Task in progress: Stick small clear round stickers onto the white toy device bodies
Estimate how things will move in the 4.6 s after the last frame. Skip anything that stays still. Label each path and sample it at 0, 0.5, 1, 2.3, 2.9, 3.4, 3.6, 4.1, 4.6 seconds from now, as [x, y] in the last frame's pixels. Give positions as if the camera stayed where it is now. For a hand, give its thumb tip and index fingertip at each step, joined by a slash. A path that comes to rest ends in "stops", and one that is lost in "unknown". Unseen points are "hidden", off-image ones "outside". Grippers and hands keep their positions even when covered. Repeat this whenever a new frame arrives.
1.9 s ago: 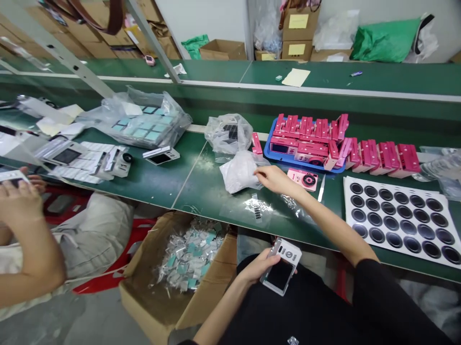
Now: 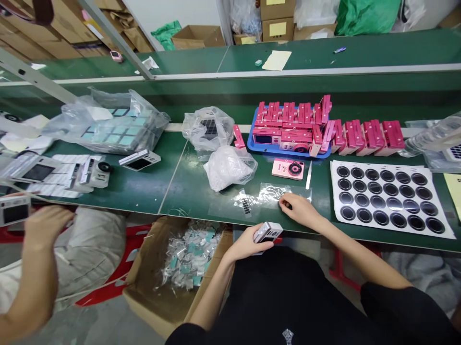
white toy camera: [267, 234] [269, 240] [269, 239] [267, 249] [263, 240] [266, 242] [267, 240] [263, 239] [136, 184]
left hand: [275, 243]/[276, 230] [275, 251]/[277, 237] [275, 249]/[276, 235] [258, 229]/[275, 236] [247, 229]/[262, 230] [247, 223]/[264, 226] [247, 222]/[265, 225] [247, 222]/[254, 223] [138, 177]/[138, 178]
right hand: [283, 204]/[282, 207] [286, 210]/[282, 212] [274, 223]/[276, 226] [273, 233]/[266, 233] [281, 239]/[279, 226] [279, 232]/[277, 229] [282, 231]/[280, 227] [278, 229]/[278, 219] [281, 221]/[279, 215]

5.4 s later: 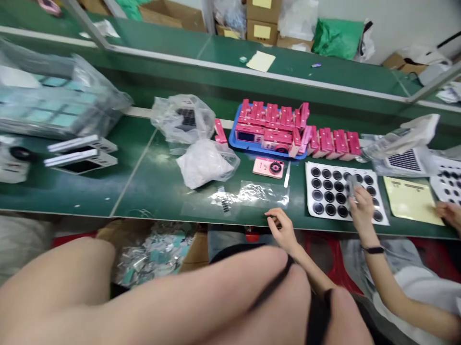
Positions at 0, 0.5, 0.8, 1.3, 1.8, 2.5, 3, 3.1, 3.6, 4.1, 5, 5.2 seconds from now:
white toy camera: [353, 188] [353, 188] [361, 186] [280, 219] [265, 216] [263, 218] [263, 221] [262, 220] [262, 223] [255, 220] [225, 234] [223, 234]
right hand: [270, 219]/[265, 219] [349, 201]/[344, 197] [359, 191]/[367, 184] [286, 206]/[274, 197] [264, 225]/[259, 199] [262, 230]/[256, 201] [274, 201]/[262, 187] [265, 221]/[258, 193] [271, 199]/[261, 184] [263, 213]/[253, 192] [222, 197]/[221, 199] [225, 202]/[225, 204]

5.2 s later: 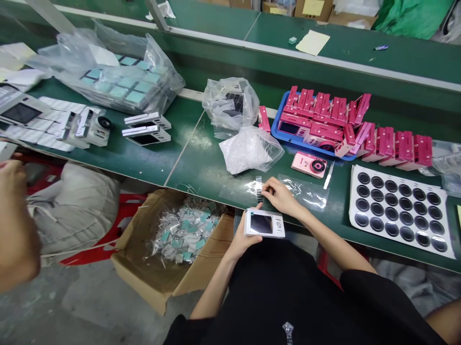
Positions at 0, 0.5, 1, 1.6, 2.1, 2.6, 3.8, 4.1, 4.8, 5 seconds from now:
white toy camera: [264, 224] [275, 228] [284, 233] [284, 235] [275, 240] hidden [294, 228] [298, 228] [293, 227] [292, 228]
left hand: [261, 237]/[258, 208] [277, 247]/[267, 211] [288, 257]/[277, 217] [262, 241]/[281, 219] [274, 229]/[283, 233] unknown
right hand: [264, 192]/[264, 194] [290, 216]/[289, 218] [296, 222]/[290, 215] [296, 220]/[288, 207] [237, 145]/[239, 148] [250, 141]/[249, 145] [319, 203]/[312, 205] [311, 210]/[309, 212] [310, 217]/[307, 220] [311, 218]/[311, 224]

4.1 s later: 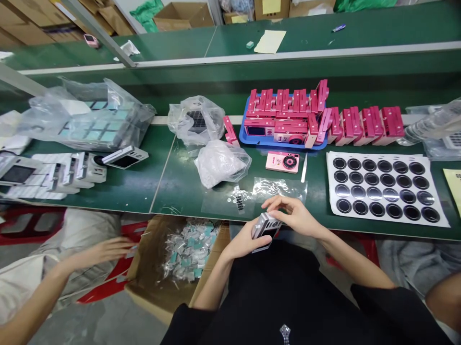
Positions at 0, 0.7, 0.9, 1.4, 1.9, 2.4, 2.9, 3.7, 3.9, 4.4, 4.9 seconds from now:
white toy camera: [266, 230] [265, 229] [265, 231] [265, 234] [265, 236] [267, 236] [267, 254] [263, 245] [262, 244] [260, 243] [264, 234]
left hand: [273, 237]/[275, 221] [273, 241]/[273, 223] [274, 242]/[272, 229] [272, 249]/[270, 236] [272, 250]/[273, 236] [275, 250]/[275, 237] [255, 239]/[279, 252] [256, 225]/[271, 230] [259, 224]/[271, 228] [244, 234]/[260, 230] [244, 219]/[261, 220]
right hand: [271, 210]/[271, 212] [276, 217]/[275, 219] [278, 217]/[282, 222] [277, 221]/[282, 226] [275, 226]/[277, 229] [280, 227]/[280, 235] [275, 227]/[265, 234] [269, 225]/[262, 229] [269, 224]/[261, 229] [278, 233]/[270, 230] [273, 229]/[273, 218]

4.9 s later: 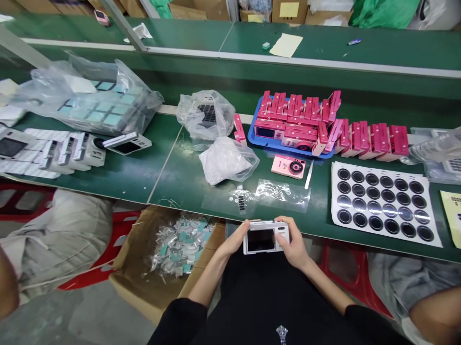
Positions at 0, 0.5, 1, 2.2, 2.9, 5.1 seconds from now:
white toy camera: [266, 238] [266, 231] [264, 227] [265, 221] [259, 217] hidden
left hand: [247, 220]/[262, 222] [248, 210]/[266, 216] [248, 206]/[269, 216] [248, 198]/[271, 210] [238, 199]/[260, 208] unknown
right hand: [276, 233]/[276, 222] [279, 223]/[280, 217] [267, 237]/[263, 210] [265, 233]/[263, 207] [276, 205]/[268, 201] unknown

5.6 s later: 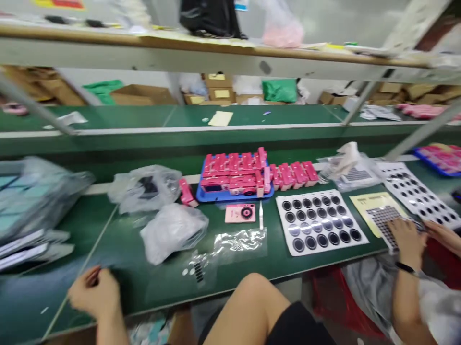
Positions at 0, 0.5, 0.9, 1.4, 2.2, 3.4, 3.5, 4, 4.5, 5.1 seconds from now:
metal tweezers: [261, 216] [261, 216] [261, 216] [265, 211] [238, 274] [255, 254] stops

